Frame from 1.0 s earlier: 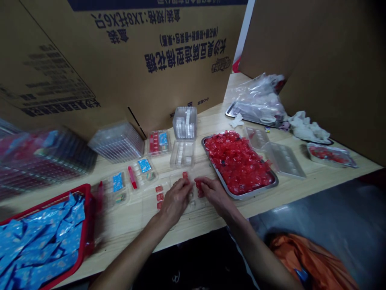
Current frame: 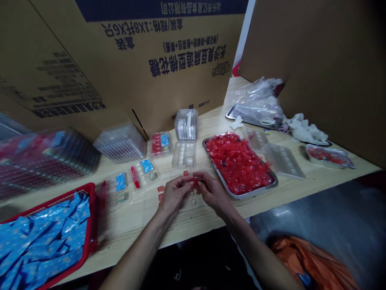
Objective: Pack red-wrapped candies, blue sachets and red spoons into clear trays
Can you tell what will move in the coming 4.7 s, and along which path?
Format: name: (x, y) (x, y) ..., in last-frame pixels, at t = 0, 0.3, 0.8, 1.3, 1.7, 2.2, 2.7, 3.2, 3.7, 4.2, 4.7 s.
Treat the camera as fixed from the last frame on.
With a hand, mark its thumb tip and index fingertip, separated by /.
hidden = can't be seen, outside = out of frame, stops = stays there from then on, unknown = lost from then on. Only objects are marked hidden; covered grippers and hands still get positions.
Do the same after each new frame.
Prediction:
red-wrapped candy: (195, 182) (188, 182) (188, 181) (188, 181) (188, 182) (190, 182) (189, 185) (185, 185) (192, 187) (184, 191) (188, 188)
left hand: (195, 183)/(195, 178) (190, 185)/(190, 175) (192, 184)/(190, 175) (189, 185)/(190, 177) (191, 185)/(192, 180) (189, 185)/(191, 176) (193, 190)/(193, 182) (186, 174)/(187, 173) (194, 185)/(192, 181) (186, 194)/(189, 191) (190, 196)/(196, 196)
right hand: (196, 184)/(191, 178) (194, 185)/(193, 185) (194, 183)/(194, 184) (189, 185)/(191, 187) (193, 187)/(192, 188) (195, 183)/(195, 185) (194, 186)/(194, 188) (201, 177)/(204, 181) (195, 187)/(198, 191) (201, 190)/(194, 184) (198, 191)/(193, 186)

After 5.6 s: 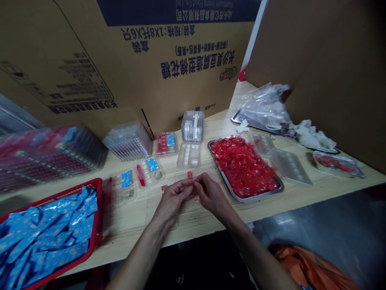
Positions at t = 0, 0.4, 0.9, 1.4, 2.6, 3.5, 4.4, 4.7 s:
left hand: (197, 187)/(197, 182) (193, 184)/(191, 179) (191, 184)/(190, 184) (192, 186)/(192, 185) (188, 185)/(187, 188) (187, 185)/(187, 189) (190, 187)/(185, 184) (189, 188)/(193, 182)
right hand: (195, 185)/(195, 186) (195, 187)/(196, 185) (193, 189)/(193, 189) (194, 188)/(194, 188) (191, 185)/(187, 187) (191, 185)/(189, 190) (193, 190)/(188, 191) (196, 187)/(192, 189)

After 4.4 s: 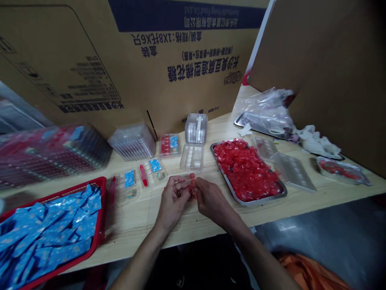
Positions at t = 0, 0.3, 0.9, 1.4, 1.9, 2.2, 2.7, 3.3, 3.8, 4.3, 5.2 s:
clear tray of red candies: (192, 193) (192, 193) (192, 193) (192, 193) (192, 193) (192, 193) (197, 196) (217, 210) (167, 164) (166, 177) (146, 174)
clear tray of red candies: (162, 207) (162, 207) (162, 207) (162, 207) (162, 207) (162, 207) (162, 207) (170, 215) (175, 221) stops
red-wrapped candy: (192, 186) (194, 189) (198, 196) (200, 197) (201, 200) (201, 200) hidden hidden hidden hidden hidden
left hand: (193, 188)/(188, 185) (192, 189)/(195, 184) (196, 202)/(203, 202) (200, 206)/(208, 206) (204, 228)/(210, 206) (210, 227)/(210, 206) (203, 232)/(209, 218) (170, 209)/(165, 192) (165, 203)/(167, 195) (157, 200)/(154, 188) (140, 177)/(132, 173)
right hand: (195, 191)/(191, 192) (199, 188)/(194, 190) (215, 186)/(210, 184) (210, 198)/(205, 197) (209, 202)/(207, 205) (221, 191)/(215, 186) (219, 222)/(202, 201) (231, 238)/(213, 222) (166, 168)/(168, 161) (158, 169)/(157, 165) unknown

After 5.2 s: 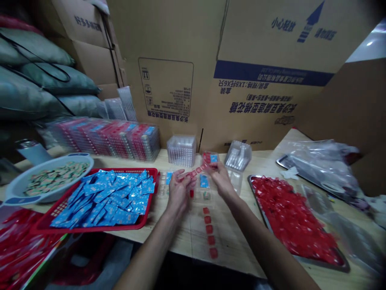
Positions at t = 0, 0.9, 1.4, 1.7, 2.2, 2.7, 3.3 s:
clear tray of red candies: (194, 176) (200, 183) (208, 187) stops
clear tray of red candies: (206, 231) (206, 231) (206, 231) (207, 232) (223, 234) (183, 212) (186, 212)
clear tray with sachet and spoon: (201, 188) (202, 186) (210, 188) stops
clear tray with sachet and spoon: (166, 184) (166, 184) (167, 184) (174, 189) (182, 214) (182, 214) (187, 214)
left hand: (193, 176)/(185, 171) (199, 189)/(200, 181) (183, 196)/(181, 188) (188, 206)/(186, 194) (203, 242)/(197, 224) (171, 198)/(170, 188) (180, 203)/(178, 191)

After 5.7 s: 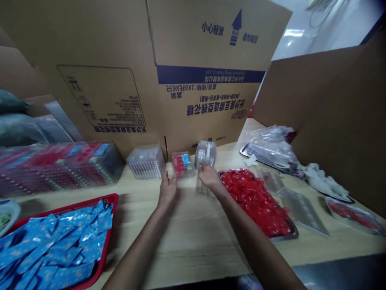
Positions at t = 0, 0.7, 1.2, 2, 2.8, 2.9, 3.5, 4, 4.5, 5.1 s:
empty clear plastic tray: (204, 182) (206, 187) (183, 212) (177, 219) stops
empty clear plastic tray: hidden hidden (184, 212) (194, 201) (169, 196) (157, 186) (149, 223) (156, 221) stops
empty clear plastic tray: hidden hidden (186, 211) (196, 200) (200, 193) (207, 196) (209, 213) (208, 206) (208, 213) (210, 209)
left hand: (176, 175)/(172, 171) (186, 219)/(189, 215) (180, 217)/(181, 216) (161, 214)/(159, 215) (159, 202)/(158, 211) (142, 194)/(140, 201) (165, 238)/(162, 215) (172, 238)/(173, 220) (140, 242)/(143, 219) (36, 240)/(38, 244)
right hand: (199, 171)/(198, 167) (196, 201)/(200, 185) (186, 234)/(182, 208) (195, 220)/(193, 200) (202, 212)/(199, 193) (205, 209)/(205, 191) (197, 239)/(197, 215) (200, 225)/(198, 206) (202, 230)/(198, 210) (92, 247)/(91, 242)

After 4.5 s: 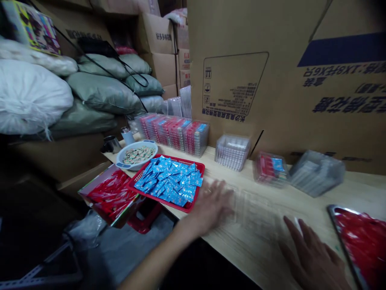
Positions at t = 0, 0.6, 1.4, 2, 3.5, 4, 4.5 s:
blue sachet: hidden hidden (318, 212) (304, 225) stops
blue sachet: hidden hidden (246, 195) (263, 206) hidden hidden (262, 206)
blue sachet: hidden hidden (247, 182) (236, 165) hidden (225, 195) (225, 195)
left hand: (223, 205)/(228, 190) (168, 164)/(167, 166) (249, 181)/(241, 183) (231, 163)/(234, 160) (123, 203)/(122, 200) (127, 195)/(125, 192) (110, 164)/(113, 164)
right hand: (281, 242)/(280, 219) (190, 186)/(189, 182) (324, 216)/(321, 208) (278, 222)/(265, 212) unknown

